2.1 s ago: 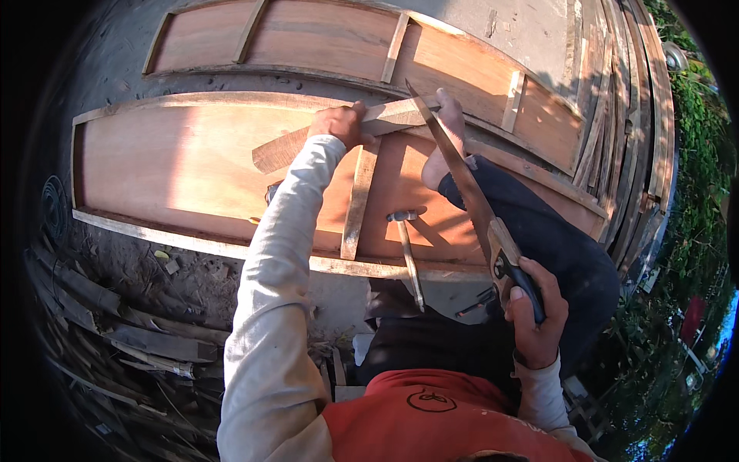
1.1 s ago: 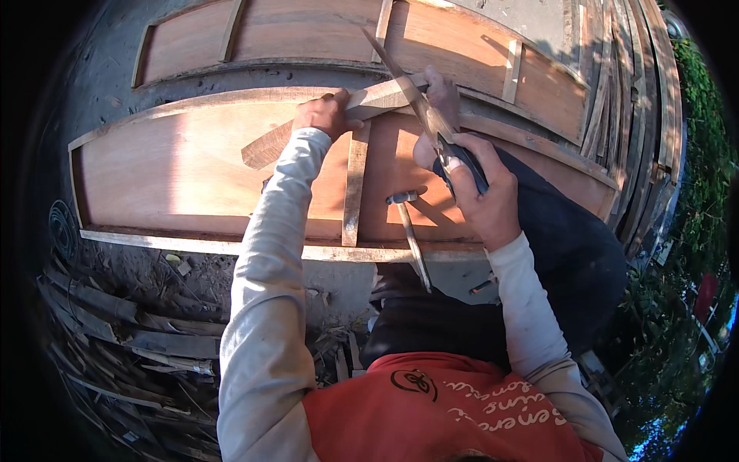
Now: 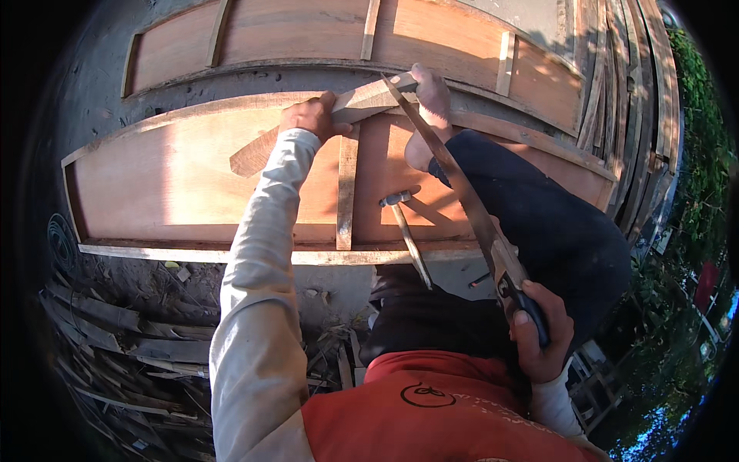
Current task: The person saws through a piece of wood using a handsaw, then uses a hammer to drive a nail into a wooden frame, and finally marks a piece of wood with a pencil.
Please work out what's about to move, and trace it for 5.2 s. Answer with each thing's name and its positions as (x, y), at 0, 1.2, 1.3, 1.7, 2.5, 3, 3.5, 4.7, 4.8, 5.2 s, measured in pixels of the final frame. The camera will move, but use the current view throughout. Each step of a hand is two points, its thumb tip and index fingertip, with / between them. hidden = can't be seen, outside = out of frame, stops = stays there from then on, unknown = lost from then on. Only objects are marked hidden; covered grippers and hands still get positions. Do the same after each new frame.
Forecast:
handsaw: (476, 214) (466, 220) (436, 165) (426, 160) (427, 178) (411, 119) (404, 114) (394, 114) (435, 178) (434, 180)
short wooden plank: (323, 120) (321, 126) (324, 123) (318, 119) (315, 125) (333, 120) (323, 116) (317, 113) (309, 114) (318, 127)
right hand: (515, 287)/(517, 259) (495, 279)/(495, 253) (480, 229)/(480, 204) (481, 236)/(479, 211) (483, 253)/(482, 228) (448, 186)/(448, 165) (457, 193)/(458, 169) (449, 178)/(448, 152) (480, 254)/(480, 224) (478, 242)/(478, 210)

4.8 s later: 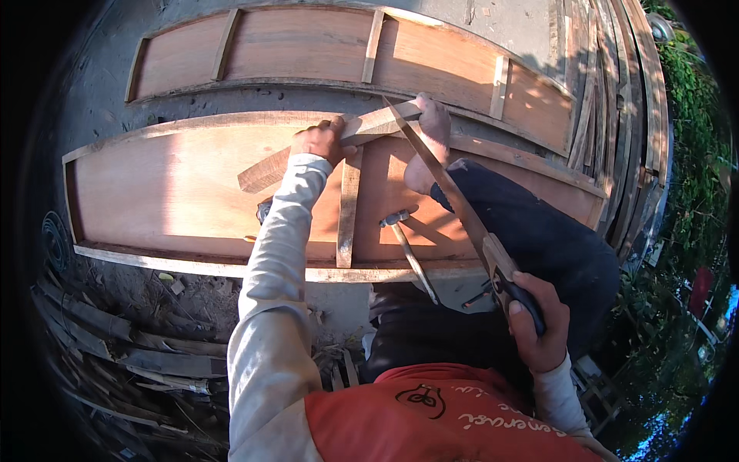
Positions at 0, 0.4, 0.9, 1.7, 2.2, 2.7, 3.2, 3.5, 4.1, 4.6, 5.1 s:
handsaw: (470, 219) (475, 224) (486, 210) (477, 229) (454, 164) (486, 182) (464, 160) (464, 182) (419, 93) (407, 95) (440, 155)
short wooden plank: (328, 141) (338, 156) (330, 129) (330, 141) (333, 128) (336, 124) (334, 116) (329, 119) (337, 115) (328, 116) (315, 114)
left hand: (354, 153)/(340, 125) (360, 162)/(343, 132) (359, 137)/(339, 112) (356, 147)/(339, 120) (364, 140)/(346, 110) (366, 140)/(348, 104) (356, 129)/(343, 97) (347, 130)/(341, 89) (357, 125)/(352, 88) (352, 128)/(346, 91) (335, 127)/(327, 89)
right hand: (510, 289)/(510, 262) (512, 280)/(513, 252) (528, 274)/(530, 245) (508, 293)/(510, 266) (503, 241)/(503, 214) (533, 269)/(531, 240) (509, 248)/(512, 214) (512, 268)/(512, 239) (457, 154)/(459, 132) (447, 150)/(448, 130) (468, 212)/(466, 186)

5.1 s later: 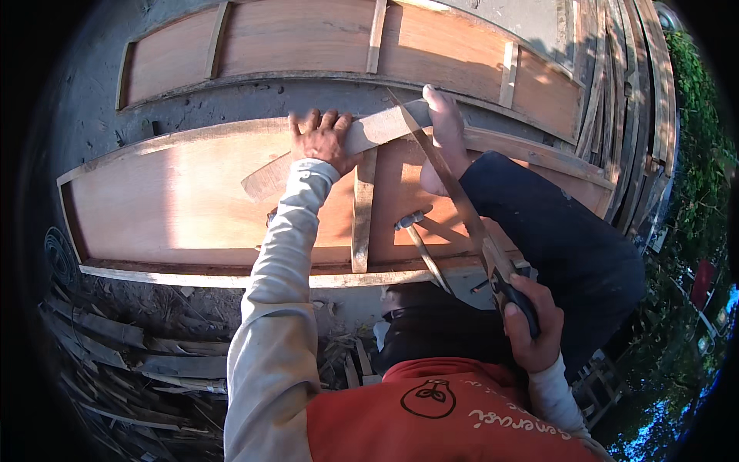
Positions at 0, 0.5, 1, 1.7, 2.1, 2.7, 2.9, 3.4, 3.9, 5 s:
handsaw: (470, 216) (461, 213) (444, 181) (439, 168) (412, 112) (463, 234) (414, 130) (422, 164) (425, 169) (455, 248)
short wooden plank: (334, 143) (337, 137) (336, 130) (338, 142) (337, 128) (342, 136) (346, 139) (355, 160) (346, 149) (345, 146)
left hand: (355, 157)/(345, 116) (355, 144)/(347, 107) (358, 144)/(350, 107) (364, 144)/(355, 104) (362, 148)/(353, 110) (365, 153)/(358, 118) (362, 148)/(355, 112) (374, 171)/(368, 135) (364, 158)/(356, 124) (364, 154)/(356, 117)
right hand: (491, 272)/(491, 248) (487, 263)/(485, 241) (479, 250)/(480, 229) (477, 208)/(482, 190) (453, 177)/(451, 162) (466, 236)/(468, 217) (445, 181)/(445, 165) (440, 187)/(444, 174) (444, 212)/(449, 197) (466, 284)/(467, 269)

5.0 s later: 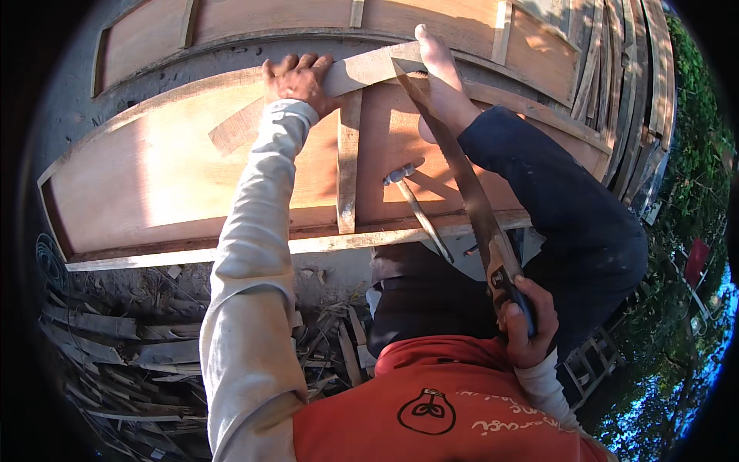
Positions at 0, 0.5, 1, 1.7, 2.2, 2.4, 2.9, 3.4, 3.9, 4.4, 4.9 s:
handsaw: (476, 206) (472, 201) (460, 193) (462, 165) (475, 158) (470, 203) (492, 169) (524, 146) (537, 136) (507, 161) (486, 154)
short wooden plank: (313, 90) (323, 97) (333, 106) (358, 130) (364, 113) (342, 107) (377, 92) (424, 81) (440, 65) (406, 76) (409, 70)
left hand: (338, 98)/(325, 55) (347, 108)/(335, 67) (357, 119)/(348, 78) (388, 138)/(375, 93) (408, 119)/(389, 82) (392, 109)/(374, 73) (417, 103)/(395, 66) (457, 91)/(439, 60) (474, 80)/(452, 43) (449, 81)/(433, 45) (444, 76)/(429, 46)
right hand: (496, 255)/(495, 234) (492, 256)/(492, 233) (479, 245)/(480, 225) (469, 201)/(472, 182) (484, 209)/(488, 188) (493, 275)/(497, 256) (506, 229)/(512, 210) (541, 211)/(546, 195) (554, 202)/(559, 185) (539, 224)/(533, 216) (509, 205)/(501, 203)

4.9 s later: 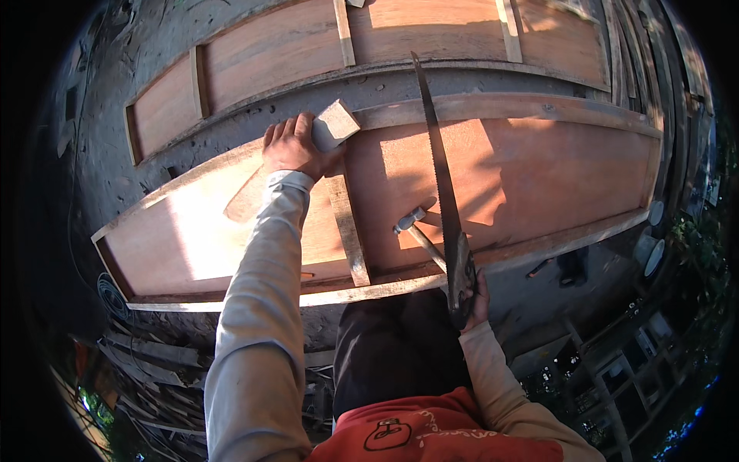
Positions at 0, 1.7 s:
handsaw: (448, 208) (462, 180)
short wooden plank: (292, 159) (312, 129)
left hand: (342, 144)/(311, 118) (359, 118)/(327, 94)
right hand: (484, 269)/(468, 270) (503, 239)/(483, 238)

